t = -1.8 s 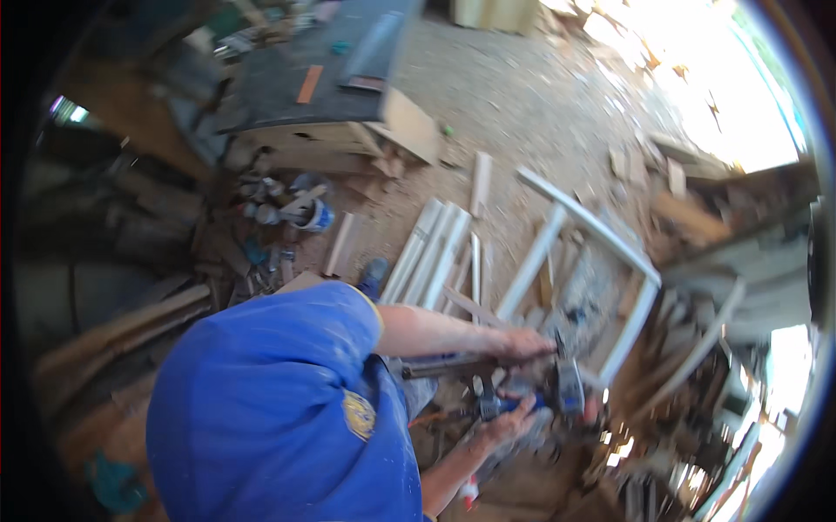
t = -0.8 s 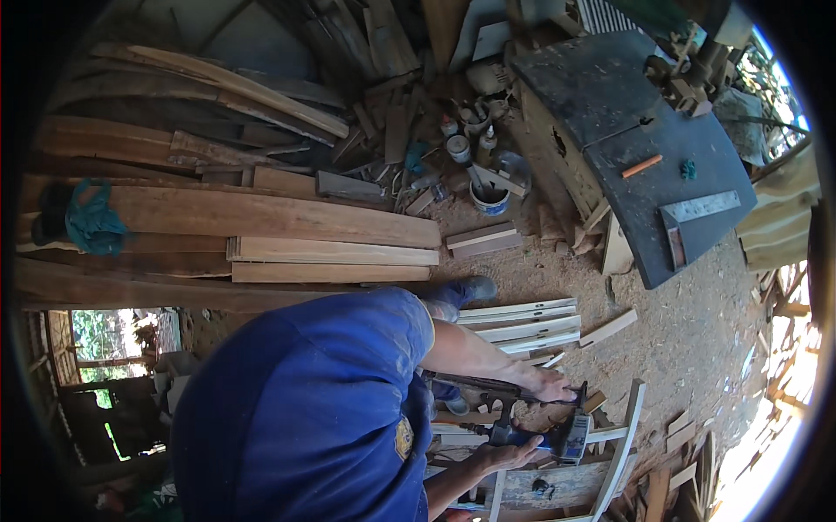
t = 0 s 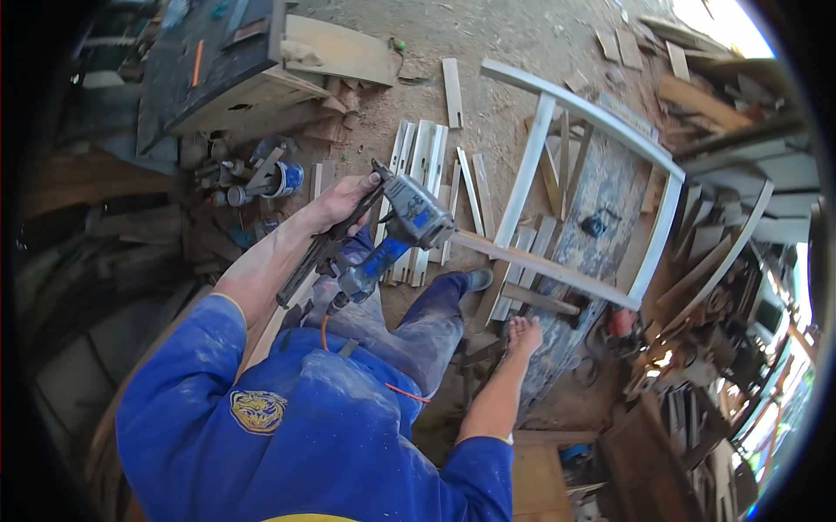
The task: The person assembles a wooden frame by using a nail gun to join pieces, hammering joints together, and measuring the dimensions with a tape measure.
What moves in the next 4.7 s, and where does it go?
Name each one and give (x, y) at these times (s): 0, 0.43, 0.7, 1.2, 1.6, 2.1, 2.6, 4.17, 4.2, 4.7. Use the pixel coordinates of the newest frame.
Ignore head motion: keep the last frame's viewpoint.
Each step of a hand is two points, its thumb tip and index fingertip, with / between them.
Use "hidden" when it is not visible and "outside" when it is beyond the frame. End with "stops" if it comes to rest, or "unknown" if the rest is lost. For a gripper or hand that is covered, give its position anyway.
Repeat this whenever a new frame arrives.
blue and grey pneumatic nail gun: (392, 232) (412, 247) (379, 241) (347, 273) (414, 331) (436, 349) (499, 361) (543, 350) (544, 351) (546, 379)
wooden-handled hammer: (549, 304) (549, 304) (549, 304) (549, 304) (549, 304) (545, 330) (477, 396) (509, 392) (508, 392) (492, 400)
left hand: (379, 174)/(378, 204) (406, 186)/(392, 217) (371, 186)/(364, 213) (354, 231)/(344, 251) (442, 291)/(415, 303) (478, 325)/(444, 324) (524, 344)/(505, 349) (562, 345)/(552, 340) (563, 344)/(553, 340) (539, 396)/(543, 386)
right hand: (536, 316)/(532, 315) (472, 391)/(472, 388) (423, 413)/(425, 410) (434, 365)/(436, 362) (557, 304)/(559, 318) (534, 326)/(533, 326) (480, 391)/(475, 392) (509, 381)/(512, 384) (509, 382)/(512, 384) (496, 391)/(501, 390)

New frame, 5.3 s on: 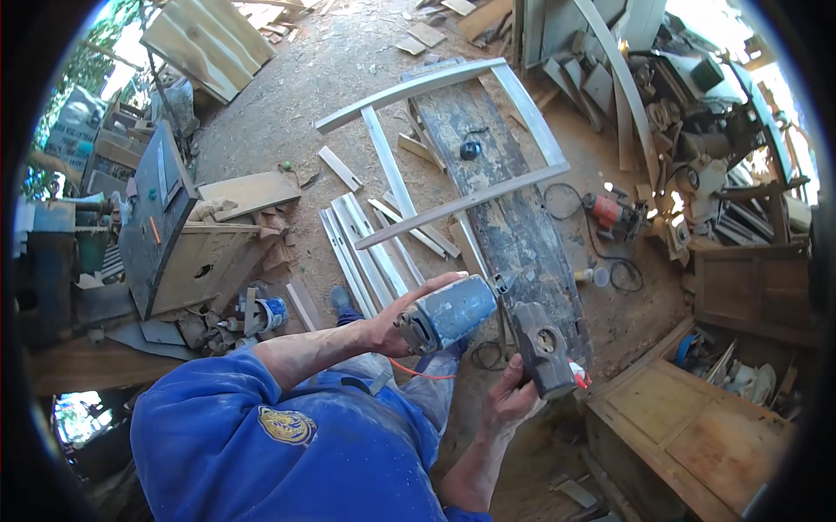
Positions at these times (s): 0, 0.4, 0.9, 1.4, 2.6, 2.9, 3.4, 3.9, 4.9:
blue and grey pneumatic nail gun: (447, 315) (442, 339) (437, 340) (443, 346) (431, 332) (433, 336) (418, 333) (409, 338) (382, 297)
wooden-handled hammer: (538, 352) (524, 349) (551, 372) (520, 341) (540, 370) (539, 361) (544, 334) (546, 314) (546, 314)
left hand: (446, 351)/(463, 277) (437, 368)/(451, 292) (435, 371)/(444, 296) (433, 383)/(449, 306) (426, 367)/(442, 296) (426, 370)/(437, 294) (412, 359)/(444, 346) (418, 365)/(452, 340) (391, 358)/(421, 352)
right hand: (519, 359)/(536, 349) (511, 357)/(524, 349) (518, 369)/(535, 360) (509, 355)/(525, 347) (509, 363)/(519, 355) (518, 353)/(532, 345) (556, 314)/(561, 306) (494, 285)/(482, 297) (456, 286)/(446, 296)

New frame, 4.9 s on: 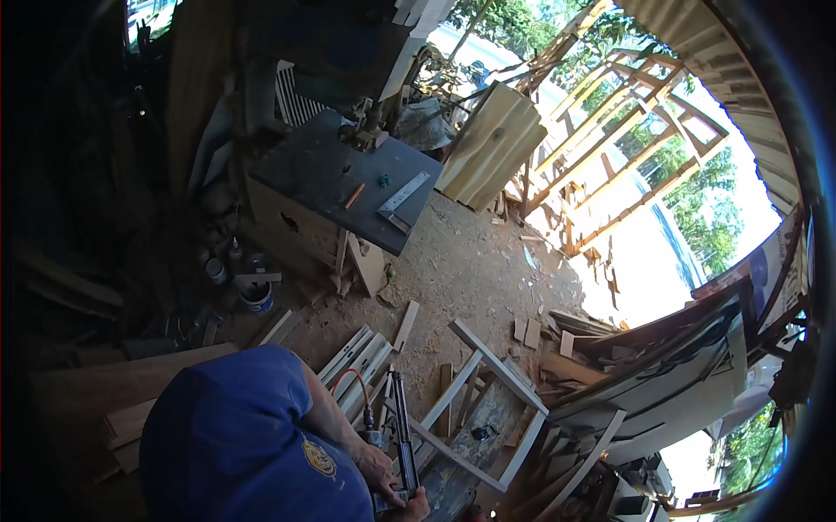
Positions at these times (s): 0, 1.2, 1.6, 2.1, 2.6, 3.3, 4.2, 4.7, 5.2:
blue and grey pneumatic nail gun: (395, 454) (390, 477) (383, 484) (435, 482) (413, 513) (388, 486) (383, 512) (385, 510) (374, 491)
left hand: (379, 490)/(407, 507) (409, 460)/(399, 449) (406, 465)/(391, 454) (458, 449)/(439, 443) (433, 503)/(415, 478) (420, 489)/(401, 494) (431, 499)/(395, 496) (441, 491)/(401, 484) (437, 469)/(396, 467)
right hand: (422, 487)/(410, 485) (433, 472)/(424, 478) (427, 476)/(420, 481) (442, 519)/(439, 481) (421, 512)/(423, 506) outside outside outside outside

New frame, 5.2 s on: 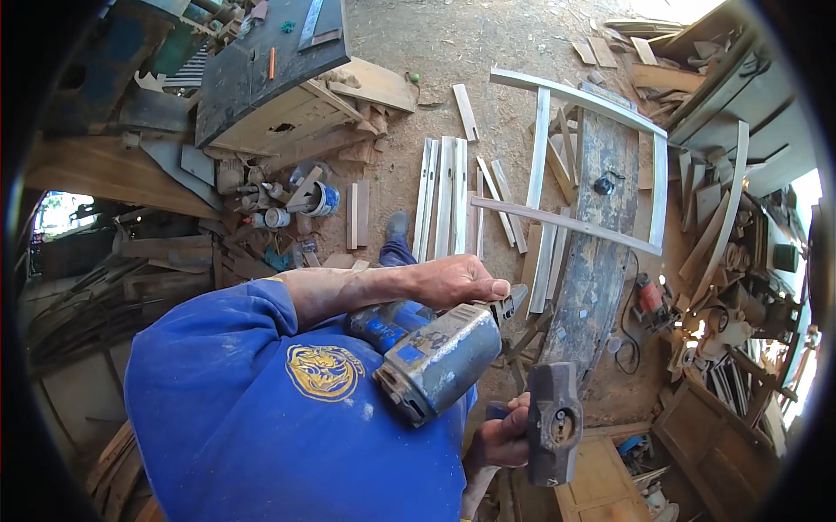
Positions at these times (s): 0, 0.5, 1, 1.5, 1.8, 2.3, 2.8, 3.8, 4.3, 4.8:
blue and grey pneumatic nail gun: (434, 355) (418, 347) (433, 338) (476, 357) (502, 367) (489, 363) (468, 327) (505, 326) (496, 339) (514, 319)
wooden-handled hammer: (549, 423) (538, 357) (576, 348) (564, 365) stops
left hand: (510, 286)/(462, 302) (498, 266)/(450, 283) (512, 266)/(464, 276) (523, 314)/(483, 299) (532, 336)/(501, 310) (521, 321)/(505, 303) (482, 270)/(480, 265) (483, 310)/(497, 280) (475, 320)/(494, 288) (469, 326)/(484, 291)
right hand: (519, 395)/(521, 394) (518, 370)/(525, 373) (561, 353)/(575, 350) (571, 359)/(584, 358) (577, 323)/(564, 317) (553, 330)/(550, 322) (485, 318)/(493, 287) (461, 325)/(478, 306) (457, 328)/(477, 315) (474, 313)/(497, 291)

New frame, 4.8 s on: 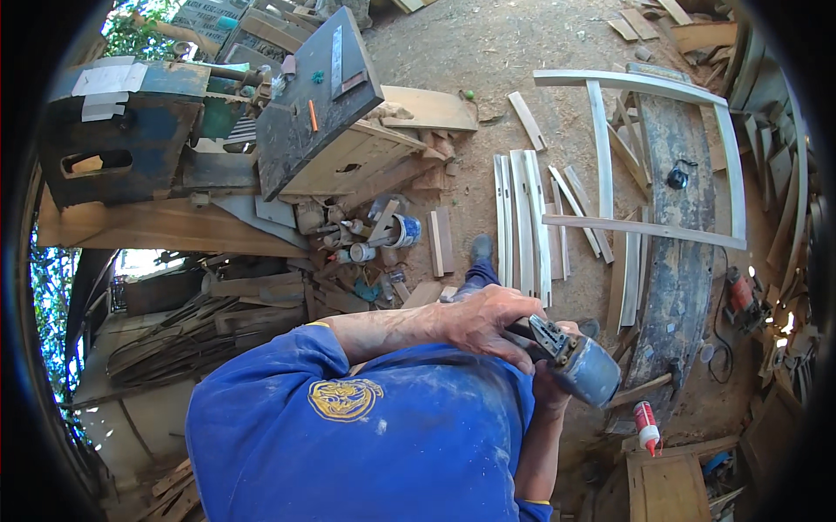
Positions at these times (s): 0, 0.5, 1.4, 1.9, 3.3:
blue and grey pneumatic nail gun: (575, 360) (576, 347) (581, 317) (523, 382) (461, 431)
left hand: (522, 373)/(540, 334) (527, 363)/(539, 330) (553, 303)/(559, 300) (570, 329)/(550, 310) (518, 394)/(532, 380)
right hand: (534, 354)/(560, 328) (538, 352)/(552, 316) (557, 328)/(568, 314) (649, 356)/(664, 333) (541, 414)/(554, 398)

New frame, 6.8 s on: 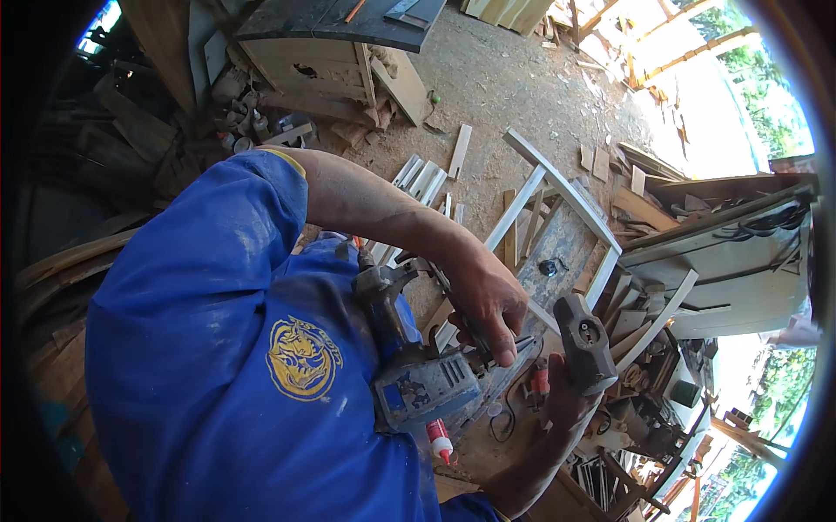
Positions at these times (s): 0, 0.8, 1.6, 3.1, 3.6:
blue and grey pneumatic nail gun: (418, 365) (412, 355) (448, 269) (396, 276) (398, 278)
wooden-handled hammer: (581, 347) (546, 365) (451, 409) stops
small grey strip of nails: hidden hidden (452, 378) (393, 282) (386, 272)
left hand: (508, 372)/(469, 345) (486, 333)/(456, 316) (465, 217)/(452, 238) (389, 251)/(386, 269) (387, 252)/(387, 270)
right hand: (550, 365)/(566, 350) (514, 373)/(531, 364) (445, 381)/(460, 380) (396, 284)/(398, 286) (386, 275)/(386, 276)

